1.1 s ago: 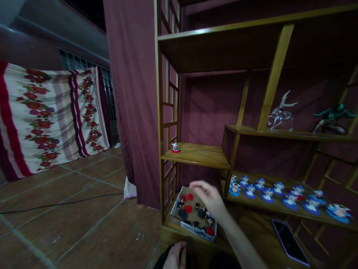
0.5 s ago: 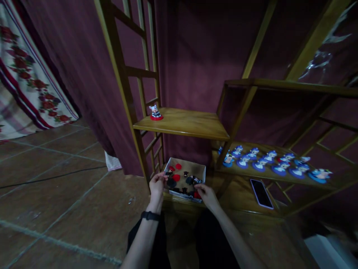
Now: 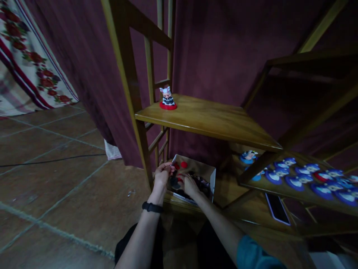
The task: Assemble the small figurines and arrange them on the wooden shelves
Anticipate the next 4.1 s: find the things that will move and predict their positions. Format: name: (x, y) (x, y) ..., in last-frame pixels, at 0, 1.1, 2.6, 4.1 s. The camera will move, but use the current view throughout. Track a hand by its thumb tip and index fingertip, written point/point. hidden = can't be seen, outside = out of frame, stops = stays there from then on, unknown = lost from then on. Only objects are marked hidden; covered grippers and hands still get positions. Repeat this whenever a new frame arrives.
dark gray round base: (175, 182) (175, 182) hidden (188, 181)
right hand: (180, 183)/(176, 178) (194, 194)/(188, 197) (199, 195)/(194, 192) (211, 194)/(210, 189)

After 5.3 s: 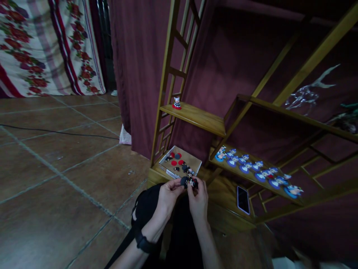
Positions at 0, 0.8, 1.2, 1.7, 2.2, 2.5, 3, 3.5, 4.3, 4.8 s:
black-haired figurine with yellow belt: (192, 183) (194, 185) (194, 184) (182, 180) (183, 175) (182, 175) (186, 176) (188, 173) (193, 171) (194, 171)
dark gray round base: (184, 182) (186, 184) (188, 183) (180, 185) (182, 183) (182, 184) (185, 185) (188, 180) (192, 179) (194, 177)
left hand: (186, 188)/(185, 180) (188, 190)/(188, 182) (190, 190)/(191, 183) (179, 187)/(178, 181) (179, 182)/(178, 178) (180, 182)/(178, 179) (184, 182)/(182, 180) (184, 182)/(184, 176) (194, 183)/(192, 172) (198, 183)/(195, 170)
right hand: (191, 185)/(193, 177) (192, 188)/(193, 179) (194, 188)/(194, 178) (184, 185)/(187, 173) (187, 181)/(184, 177) (186, 181)/(186, 180) (190, 182)/(189, 182) (193, 183)/(192, 174) (201, 182)/(199, 171) (204, 181)/(199, 171)

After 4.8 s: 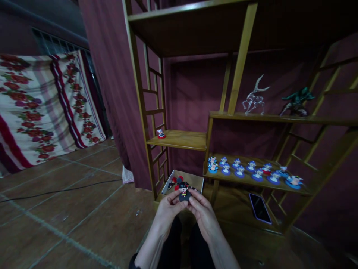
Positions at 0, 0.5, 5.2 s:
black-haired figurine with yellow belt: (183, 191) (180, 190) (200, 135)
dark gray round base: (185, 197) (181, 197) (201, 140)
left hand: (188, 202)/(186, 190) (187, 202)/(185, 190) (164, 179)/(163, 178)

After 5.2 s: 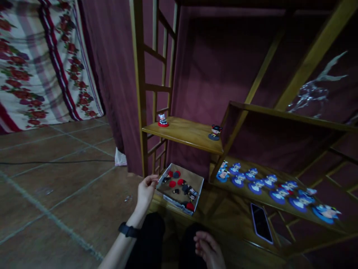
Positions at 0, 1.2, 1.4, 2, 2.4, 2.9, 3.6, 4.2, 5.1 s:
black-haired figurine with red top: hidden (170, 184) (170, 184) (172, 181) (173, 181) (174, 180) (177, 180) (192, 198) (190, 221)
dark gray round base: (176, 175) (176, 175) (176, 175) (176, 175) (176, 175) (176, 175) (176, 175) (176, 175) (174, 187)
left hand: (159, 179)/(158, 176) (157, 175)/(157, 174) (158, 175)/(158, 174) (161, 176)/(161, 175) (172, 181)/(172, 180) (174, 181)/(173, 180) (177, 182)/(176, 182) (173, 182)/(172, 180) (181, 174)/(178, 172)

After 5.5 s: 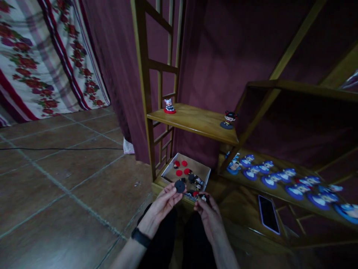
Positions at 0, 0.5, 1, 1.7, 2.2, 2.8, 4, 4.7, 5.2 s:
black-haired figurine with red top: (203, 198) (194, 217) (193, 227) (198, 229) (195, 232) (187, 215) (178, 205) (180, 208) (184, 207)
dark gray round base: (180, 186) (180, 211) (181, 220) (183, 222) (183, 227) (183, 225) (181, 215) (181, 220) (184, 217)
left hand: (177, 190)/(178, 185) (173, 219)/(175, 215) (174, 231)/(178, 227) (182, 238)/(184, 226) (185, 244)/(185, 237) (179, 222)/(181, 226) (178, 213)/(180, 214) (180, 219)/(179, 220) (181, 215)/(183, 215)
right hand: (201, 201)/(202, 196) (186, 221)/(189, 210) (186, 233)/(187, 220) (191, 234)/(191, 222) (192, 240)/(188, 228) (189, 224)/(185, 205) (187, 218)/(187, 199) (182, 219)/(184, 213) (193, 217)/(191, 213)

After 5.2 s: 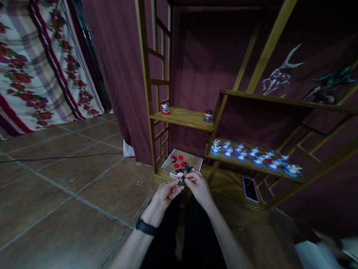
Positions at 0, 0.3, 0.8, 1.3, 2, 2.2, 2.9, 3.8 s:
right hand: (187, 180)/(185, 179) (188, 182)/(186, 182) (188, 183)/(187, 185) (189, 183)/(186, 186) (186, 183)/(186, 181) (186, 183)/(187, 182) (185, 183)/(184, 181) (184, 183)/(186, 173)

